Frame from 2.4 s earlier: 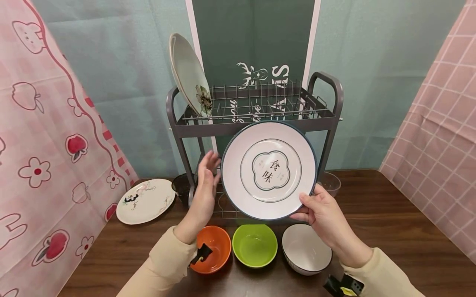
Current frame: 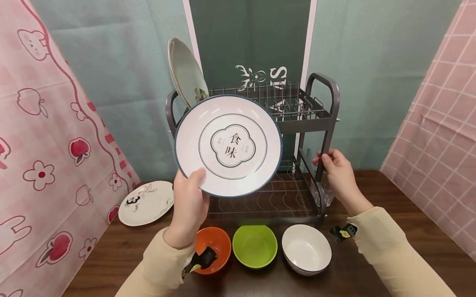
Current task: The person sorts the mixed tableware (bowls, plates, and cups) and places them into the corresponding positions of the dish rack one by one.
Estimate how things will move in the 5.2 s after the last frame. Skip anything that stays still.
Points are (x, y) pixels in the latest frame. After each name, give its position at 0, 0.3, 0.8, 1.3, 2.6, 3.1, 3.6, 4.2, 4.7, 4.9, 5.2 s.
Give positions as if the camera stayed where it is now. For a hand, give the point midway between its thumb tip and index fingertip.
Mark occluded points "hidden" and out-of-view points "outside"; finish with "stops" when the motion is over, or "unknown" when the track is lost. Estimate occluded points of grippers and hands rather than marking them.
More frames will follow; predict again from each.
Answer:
white plate with blue rim and Chinese characters: (228, 146) (226, 136) (217, 118) (211, 99) (172, 64) (178, 64) (192, 63) (200, 66) (203, 67) (204, 68) (206, 71)
left hand: (203, 157) (201, 147) (193, 131) (189, 110) (158, 90) (168, 91) (182, 84) (190, 84) (193, 85) (195, 85) (197, 86)

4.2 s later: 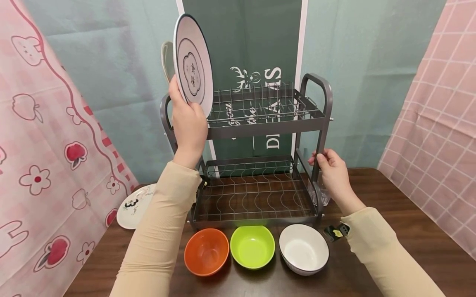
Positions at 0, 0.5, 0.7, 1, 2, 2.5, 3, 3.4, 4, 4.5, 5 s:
white plate with blue rim and Chinese characters: (193, 68) (196, 69) (198, 70) (200, 72) (201, 73) (204, 74) (204, 77) (202, 78) (200, 78) stops
left hand: (183, 86) (187, 86) (189, 87) (191, 88) (196, 85) (197, 85) (198, 85) (196, 86) stops

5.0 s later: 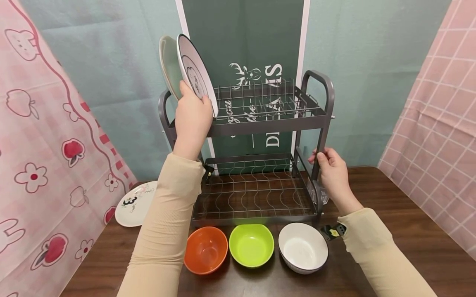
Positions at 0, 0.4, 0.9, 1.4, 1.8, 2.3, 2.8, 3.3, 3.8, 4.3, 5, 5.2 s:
left hand: (194, 85) (194, 86) (197, 89) (196, 103) (186, 112) (164, 129) (174, 144) (184, 150) (185, 153) stops
right hand: (322, 152) (322, 152) (322, 152) (323, 152) (322, 152) (322, 152) (322, 152) (331, 162) (350, 174) (339, 188) (328, 185) (328, 185)

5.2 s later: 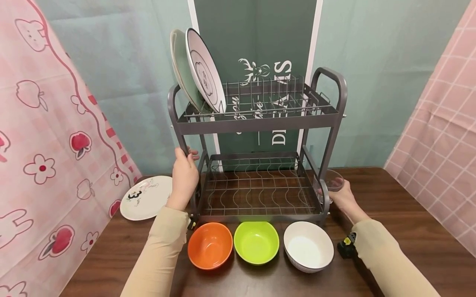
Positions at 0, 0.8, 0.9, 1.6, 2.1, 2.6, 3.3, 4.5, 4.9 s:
clear drinking glass: (329, 186) (335, 186) (338, 185) (354, 179) (366, 174) (366, 175) (344, 186) (312, 180) (290, 165)
left hand: (193, 151) (193, 151) (192, 151) (193, 151) (193, 151) (193, 148) (276, 174) (292, 184) (279, 171)
right hand: (336, 185) (345, 182) (346, 181) (364, 174) (372, 174) (368, 176) (334, 180) (309, 178) (323, 172)

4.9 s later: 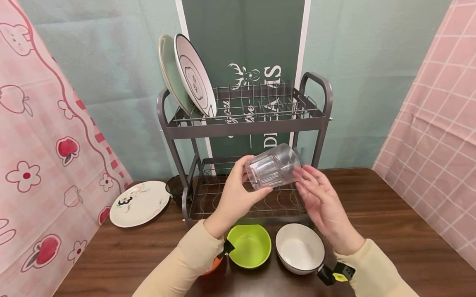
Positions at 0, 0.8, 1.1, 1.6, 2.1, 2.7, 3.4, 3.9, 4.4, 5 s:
clear drinking glass: (272, 167) (266, 168) (265, 169) (267, 170) (278, 167) (280, 172) stops
left hand: (269, 174) (262, 169) (262, 168) (265, 166) (279, 161) (287, 164) (288, 163) (290, 163) stops
right hand: (311, 174) (327, 148) (324, 150) stops

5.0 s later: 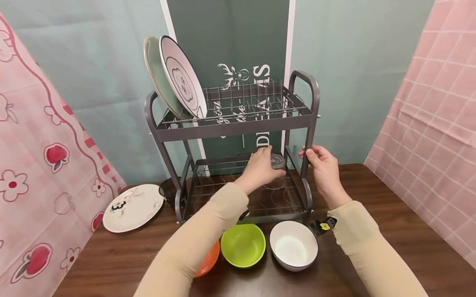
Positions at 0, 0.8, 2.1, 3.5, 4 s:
left hand: (283, 159) (286, 210) (289, 247) (294, 246) (294, 245)
right hand: (312, 148) (311, 148) (311, 146) (320, 174) (320, 221)

